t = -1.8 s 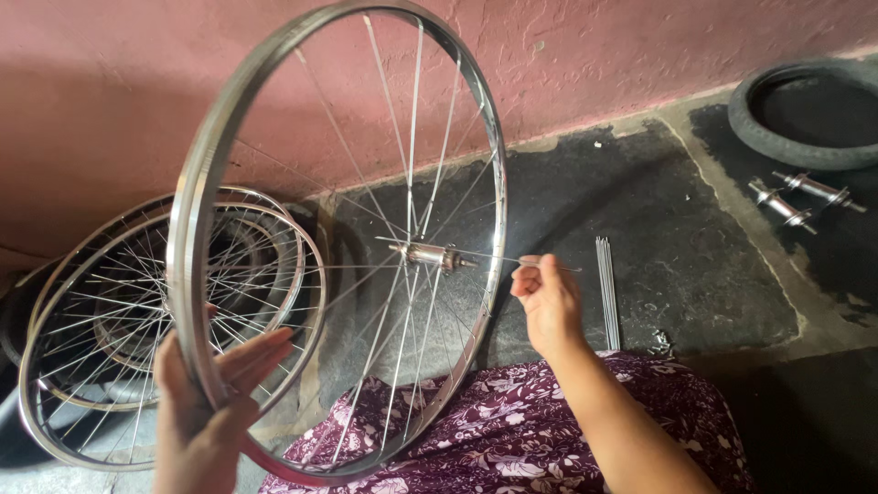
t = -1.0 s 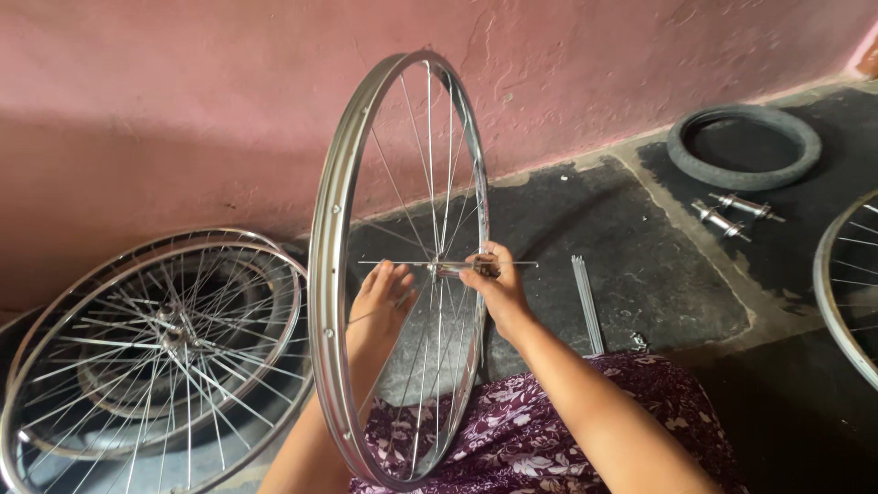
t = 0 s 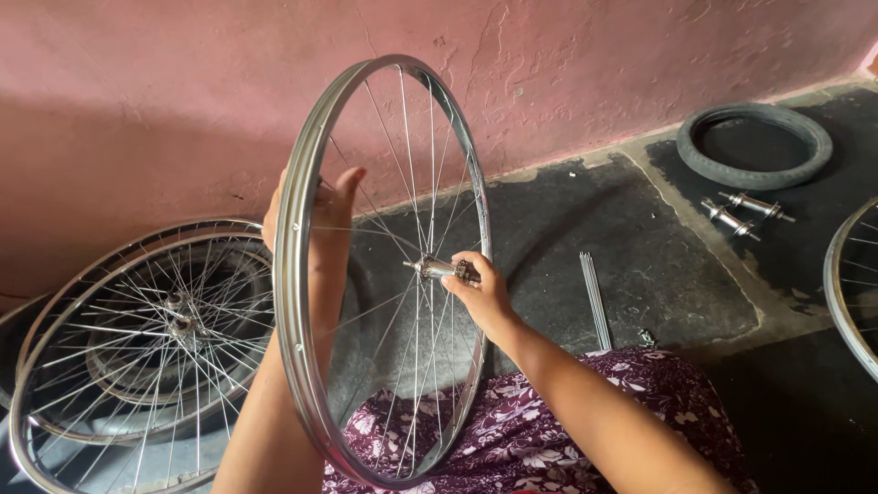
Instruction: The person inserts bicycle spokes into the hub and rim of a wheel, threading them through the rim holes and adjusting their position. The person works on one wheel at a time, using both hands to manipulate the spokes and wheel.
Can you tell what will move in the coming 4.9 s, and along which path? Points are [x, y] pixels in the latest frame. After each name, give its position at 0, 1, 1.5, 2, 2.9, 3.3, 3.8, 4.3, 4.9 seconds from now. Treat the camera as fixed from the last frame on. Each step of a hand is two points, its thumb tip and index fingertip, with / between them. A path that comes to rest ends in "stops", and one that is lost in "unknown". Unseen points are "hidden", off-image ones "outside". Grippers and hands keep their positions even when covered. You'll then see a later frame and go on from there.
partly laced bicycle wheel: [390, 269] [400, 260] [408, 253] [405, 252] [393, 246] [372, 254] [348, 263] [358, 262] [370, 255]
small pile of spoke nipples: [646, 338] [646, 338] [646, 338] [646, 338] [646, 338] [646, 335] [639, 318] [632, 302] [632, 302]
left hand: [358, 177]/[323, 188] [333, 258]/[351, 245] [334, 394]/[320, 330] [357, 398]/[352, 331] [349, 379]/[341, 338] [306, 434]/[301, 410] [280, 455]/[283, 434] [291, 456]/[289, 436] [347, 439]/[339, 416]
right hand: [444, 280]/[451, 261] [456, 271]/[463, 249] [475, 267]/[465, 259] [482, 268]/[469, 259] [664, 355]/[659, 326] [626, 393]/[613, 354] [606, 336]/[604, 295] [658, 307]/[654, 303] [635, 323]/[636, 326]

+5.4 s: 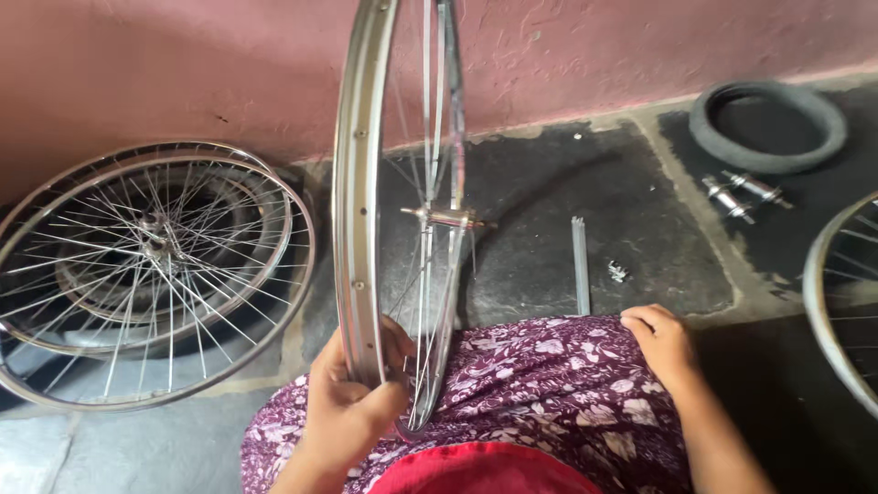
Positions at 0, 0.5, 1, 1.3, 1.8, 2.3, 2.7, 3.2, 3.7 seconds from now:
partly laced bicycle wheel: [401, 213] [378, 215] [403, 200] [352, 193] hidden hidden hidden hidden hidden
fully laced bicycle wheel: [845, 295] [845, 295] [845, 295] [845, 295] outside outside outside [767, 257] [759, 261]
left hand: [402, 387]/[394, 360] [428, 329]/[418, 300] [461, 286]/[449, 256] [373, 295]/[364, 263] unknown
right hand: [624, 313]/[624, 308] [621, 325]/[619, 319] [523, 375]/[514, 368] [713, 315]/[715, 318] [842, 389]/[870, 389] [816, 374]/[808, 372] [742, 297]/[743, 301] [622, 237]/[623, 237] [608, 250]/[608, 249]

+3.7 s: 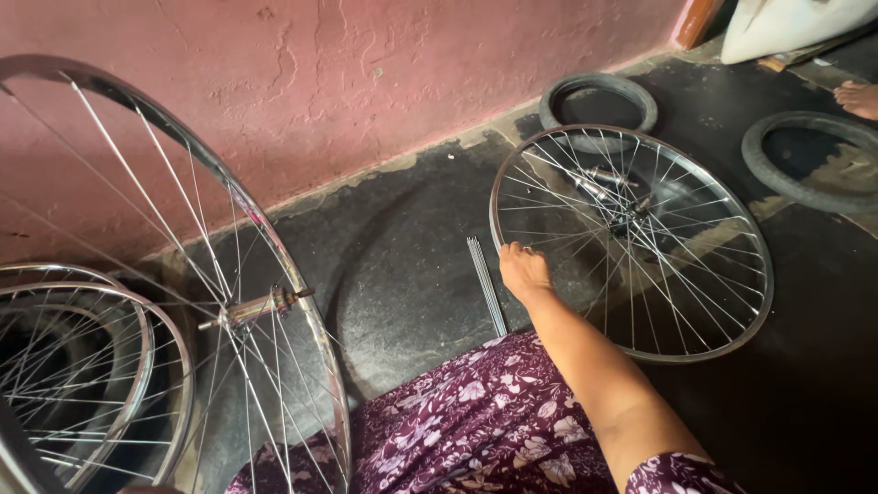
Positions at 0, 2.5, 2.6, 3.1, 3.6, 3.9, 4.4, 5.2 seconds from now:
partly laced bicycle wheel: hidden hidden hidden [159, 303] [233, 299] [263, 297] [281, 290] [256, 313]
fully laced bicycle wheel: [631, 236] [629, 172] [624, 178] stops
right hand: [510, 255]/[510, 253] [588, 261]/[595, 265] [567, 264]/[566, 267] [620, 302]/[610, 289] [466, 436]/[460, 437] [410, 476]/[401, 470] [418, 477]/[412, 472] [453, 438]/[448, 436]

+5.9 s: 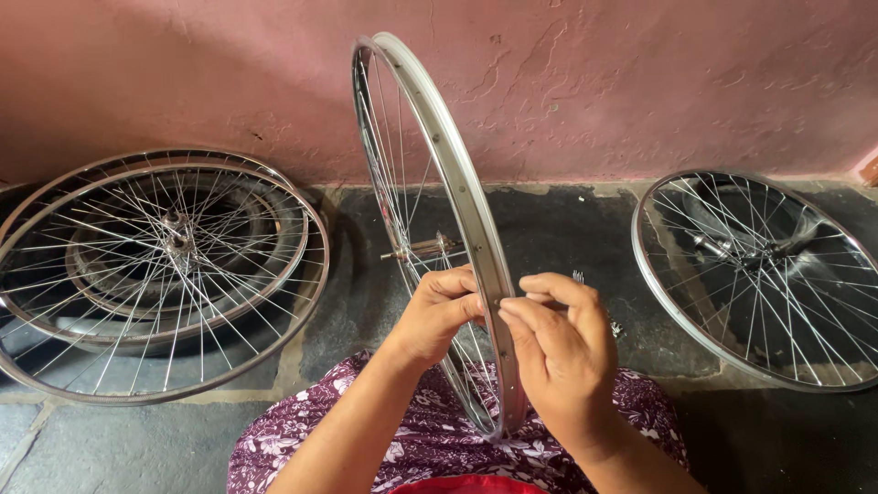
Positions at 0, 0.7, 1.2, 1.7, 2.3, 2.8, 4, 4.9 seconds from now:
partly laced bicycle wheel: [438, 240] [431, 239] [429, 240] [432, 242] [427, 242] [429, 241] [352, 222] [358, 223]
left hand: [485, 299]/[493, 300] [480, 302]/[492, 295] [485, 301]/[500, 308] [482, 313]/[496, 314] [478, 317]/[491, 316] [482, 312]/[494, 320] [349, 340]/[324, 268] [343, 364]/[319, 267]
right hand: [507, 311]/[510, 300] [495, 325]/[490, 306] [497, 360]/[493, 321] [514, 424]/[517, 364] [486, 444]/[486, 396] [487, 443]/[486, 391] [517, 321]/[521, 297] [583, 341]/[587, 343]

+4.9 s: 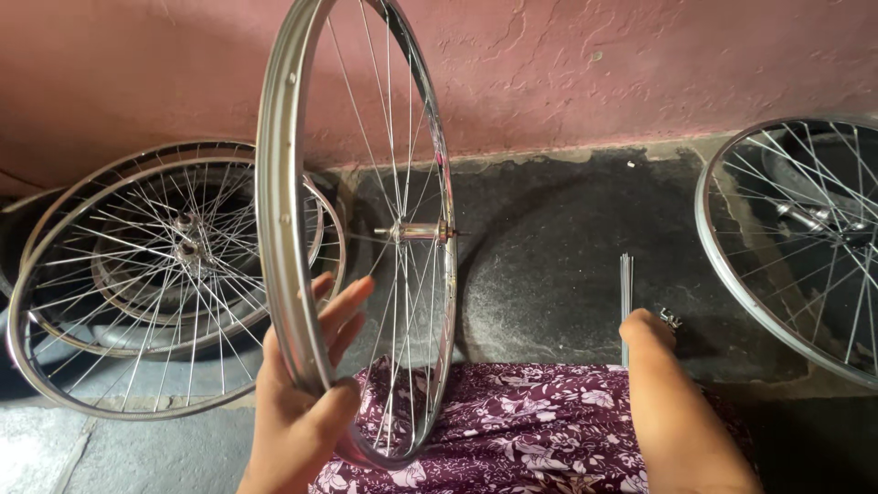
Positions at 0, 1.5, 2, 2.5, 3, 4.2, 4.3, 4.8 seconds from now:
partly laced bicycle wheel: [359, 226] [345, 220] [343, 221] [369, 219] [421, 229] [418, 228] [418, 227] [425, 228]
thin metal spoke: hidden [539, 264] [538, 266] [529, 256] [481, 233] [400, 200] [402, 188] [438, 163]
left hand: [352, 388]/[319, 280] [253, 372]/[226, 288] [248, 371]/[219, 287] [276, 389]/[255, 301] [354, 389]/[330, 318] [344, 154]/[333, 152] [363, 131]/[349, 133] [443, 90]/[434, 79]
right hand: [631, 322]/[635, 323] [596, 279]/[570, 271] [585, 279]/[562, 272] [571, 265]/[561, 268] [486, 233]/[498, 220] [484, 239]/[489, 229] stops

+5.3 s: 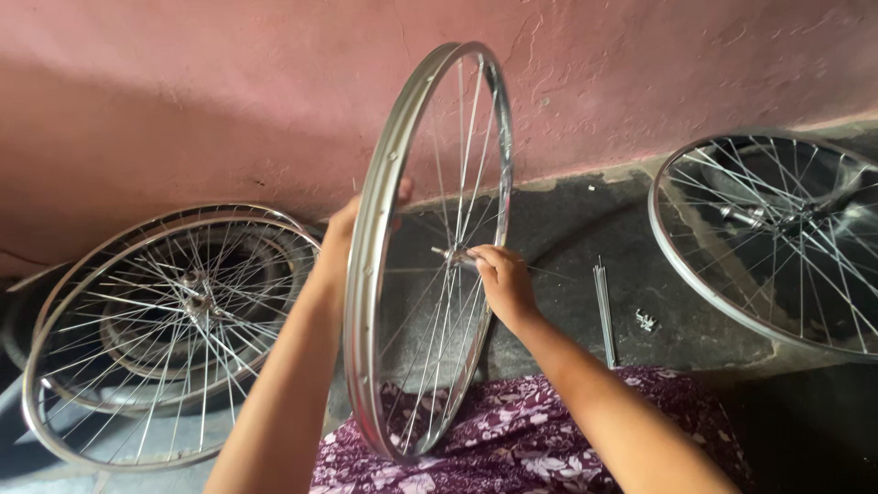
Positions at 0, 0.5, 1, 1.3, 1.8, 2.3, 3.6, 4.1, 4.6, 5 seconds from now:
partly laced bicycle wheel: [431, 252] [439, 245] [439, 248] [417, 256] [393, 253] [399, 254] [403, 269] [418, 268] [412, 273] [407, 278]
small spoke nipple: hidden hidden hidden hidden hidden hidden hidden hidden [544, 390] [509, 364]
left hand: [393, 198]/[407, 183] [385, 362]/[387, 297] [387, 369]/[397, 325] [366, 407]/[376, 353] [354, 416]/[354, 369] [367, 420]/[361, 383] [473, 375]/[498, 342] [503, 351]/[507, 346] [488, 352]/[495, 350] [488, 356]/[500, 353]
right hand: [479, 259]/[475, 250] [487, 268]/[482, 260] [484, 266]/[480, 255] [511, 298]/[523, 263] [636, 319]/[639, 309] [636, 308]/[637, 311] [506, 467]/[499, 462] [520, 471]/[514, 466] [558, 421]/[550, 410] [524, 374]/[519, 360]

